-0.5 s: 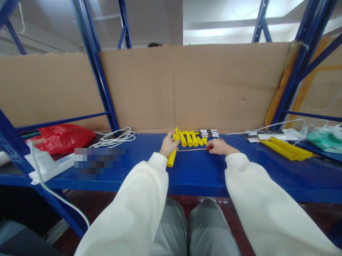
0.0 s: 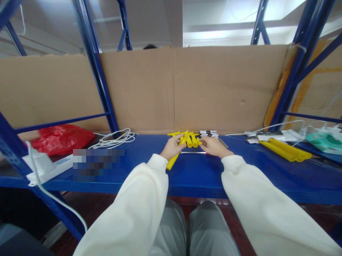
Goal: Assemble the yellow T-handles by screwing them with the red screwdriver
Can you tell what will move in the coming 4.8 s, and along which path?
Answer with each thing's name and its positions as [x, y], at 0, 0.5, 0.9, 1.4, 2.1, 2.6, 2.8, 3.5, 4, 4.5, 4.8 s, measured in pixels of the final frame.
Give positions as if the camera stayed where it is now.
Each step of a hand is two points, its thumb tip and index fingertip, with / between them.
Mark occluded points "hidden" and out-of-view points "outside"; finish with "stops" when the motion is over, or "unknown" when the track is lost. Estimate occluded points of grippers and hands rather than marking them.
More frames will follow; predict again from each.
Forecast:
left hand: [187, 144]/[186, 134] [192, 147]/[192, 137] [192, 148]/[194, 137] [194, 148]/[194, 139] [194, 150]/[195, 140] [194, 148]/[194, 138] [190, 143]/[189, 136] [188, 144]/[186, 133] [190, 145]/[189, 134] [190, 144]/[189, 134] [191, 144]/[191, 136]
right hand: [200, 144]/[198, 143] [193, 139]/[192, 140] [194, 138]/[193, 140] [194, 139]/[192, 140] [193, 140]/[192, 141] [193, 139]/[193, 141] [196, 138]/[195, 140] [218, 143]/[216, 144] [216, 142]/[215, 143] [216, 139]/[214, 140] [206, 134]/[205, 136]

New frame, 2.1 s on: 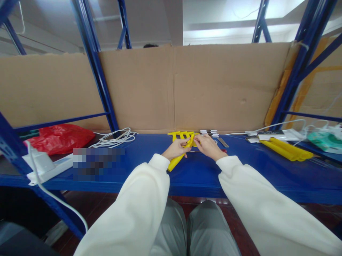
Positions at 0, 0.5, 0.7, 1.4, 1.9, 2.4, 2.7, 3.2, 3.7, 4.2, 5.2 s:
yellow T-handle: [179, 156] [180, 155] [177, 151] [178, 152] [180, 153] [180, 152] [180, 151] [200, 142] [205, 143] [186, 134] [181, 144]
left hand: [194, 149]/[195, 139] [194, 148]/[194, 137] [190, 143]/[189, 135] [188, 143]/[186, 133] [190, 144]/[189, 134] [190, 144]/[189, 134] [191, 143]/[191, 136] [205, 133]/[210, 134] [209, 137]/[214, 136] [188, 135]/[196, 127] [185, 145]/[194, 142]
right hand: [194, 139]/[192, 141] [194, 139]/[193, 141] [197, 137]/[196, 139] [219, 143]/[217, 143] [217, 141]/[215, 143] [217, 138]/[215, 139] [207, 134]/[206, 136] [210, 130]/[211, 132] [217, 135]/[216, 135] [212, 139]/[212, 147] [206, 141]/[206, 144]

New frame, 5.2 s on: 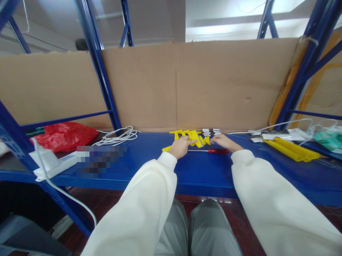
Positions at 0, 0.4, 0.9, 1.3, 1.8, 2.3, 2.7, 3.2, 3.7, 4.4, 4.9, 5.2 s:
yellow T-handle: [183, 143] [183, 143] [183, 143] [183, 143] [183, 143] [184, 143] [184, 144] [181, 142] [180, 141] [183, 141] [198, 134] [174, 131]
small yellow clamp plate: [198, 142] [199, 141] [198, 142] [198, 142] [199, 142] [200, 143] [203, 144] [213, 126] [207, 139] stops
gray metal blade: hidden [204, 140] [211, 130] [226, 138] [225, 140] hidden hidden hidden hidden hidden hidden hidden
left hand: [187, 144]/[196, 141] [188, 144]/[196, 140] [188, 144]/[196, 141] [188, 144]/[196, 141] [189, 144]/[196, 141] [189, 145]/[196, 142] [192, 146]/[198, 143] [185, 142]/[192, 135] [184, 141]/[190, 134] [185, 142]/[191, 135] [190, 142]/[192, 133] [174, 134]/[172, 129]
right hand: [208, 140]/[208, 143] [201, 143]/[201, 143] [212, 132]/[212, 134] [223, 137]/[228, 138] [224, 140]/[229, 142] [212, 135]/[209, 129] [204, 140]/[195, 137] [207, 134]/[207, 137] [204, 137]/[207, 139] [196, 133]/[200, 139] [213, 125]/[217, 129] [212, 124]/[213, 129]

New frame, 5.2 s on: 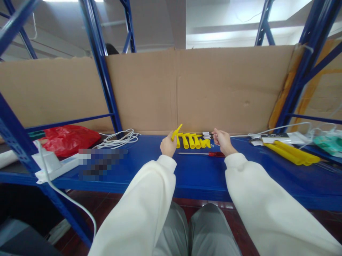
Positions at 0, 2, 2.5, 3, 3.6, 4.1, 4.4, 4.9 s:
yellow T-handle: hidden [284, 147] [281, 135] [200, 128] [194, 138] [194, 142] [188, 141] [186, 140]
black and white card sleeve: hidden [271, 138] [269, 130] [190, 124] [186, 130] [188, 131] stops
left hand: [175, 137]/[173, 132] [172, 143]/[175, 140] [177, 139]/[180, 133] [176, 132]/[169, 125] [185, 136]/[184, 132] [188, 135]/[188, 134] [187, 135]/[184, 134] [176, 127]/[181, 131]
right hand: [213, 127]/[214, 132] [284, 145]/[284, 144] [281, 138]/[285, 135] [202, 131]/[204, 126] [196, 142]/[195, 136] [202, 132]/[202, 129] [193, 138]/[196, 140] [194, 136]/[198, 140]

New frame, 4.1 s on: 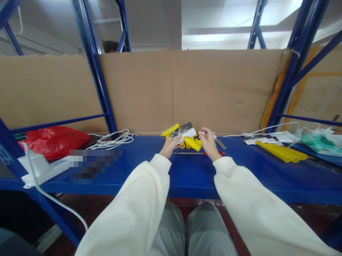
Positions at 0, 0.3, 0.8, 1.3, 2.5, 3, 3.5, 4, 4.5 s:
yellow T-handle: [190, 142] [184, 141] [182, 140] [174, 141] [175, 146] [176, 146] [176, 146] [174, 147] hidden
black and white card sleeve: [184, 131] [184, 133] [184, 133] [195, 135] [206, 129] stops
left hand: [184, 135]/[184, 134] [183, 135]/[180, 134] [172, 127]/[177, 131] [175, 135]/[169, 136] [178, 139]/[175, 135] [179, 139]/[179, 136] [179, 140]/[179, 138] [176, 139]/[177, 137] unknown
right hand: [198, 131]/[198, 129] [189, 138]/[192, 140] [190, 135]/[194, 140] [201, 131]/[203, 134] [211, 128]/[213, 125] [209, 129]/[208, 127] [209, 133]/[204, 130] [205, 139]/[202, 140] [203, 151]/[207, 150]

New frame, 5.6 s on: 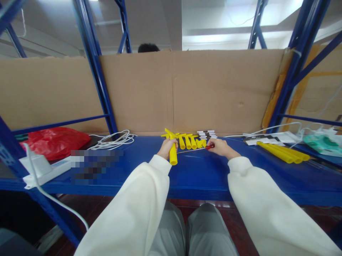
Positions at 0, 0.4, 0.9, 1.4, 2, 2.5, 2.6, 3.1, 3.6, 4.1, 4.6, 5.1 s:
red-handled screwdriver: [204, 148] [209, 138] [208, 138] [208, 139] [208, 139] [209, 140] [209, 140] [209, 141] [209, 141] stops
left hand: [178, 142]/[175, 140] [182, 146]/[181, 141] [180, 147]/[181, 142] stops
right hand: [208, 148]/[207, 147] [214, 140]/[213, 138] [214, 141]/[212, 138] [214, 140]/[212, 138] [214, 141]/[212, 138] [215, 141]/[213, 139] [215, 141]/[213, 139] [215, 141]/[212, 141] [214, 142]/[212, 141] [213, 143]/[212, 143] stops

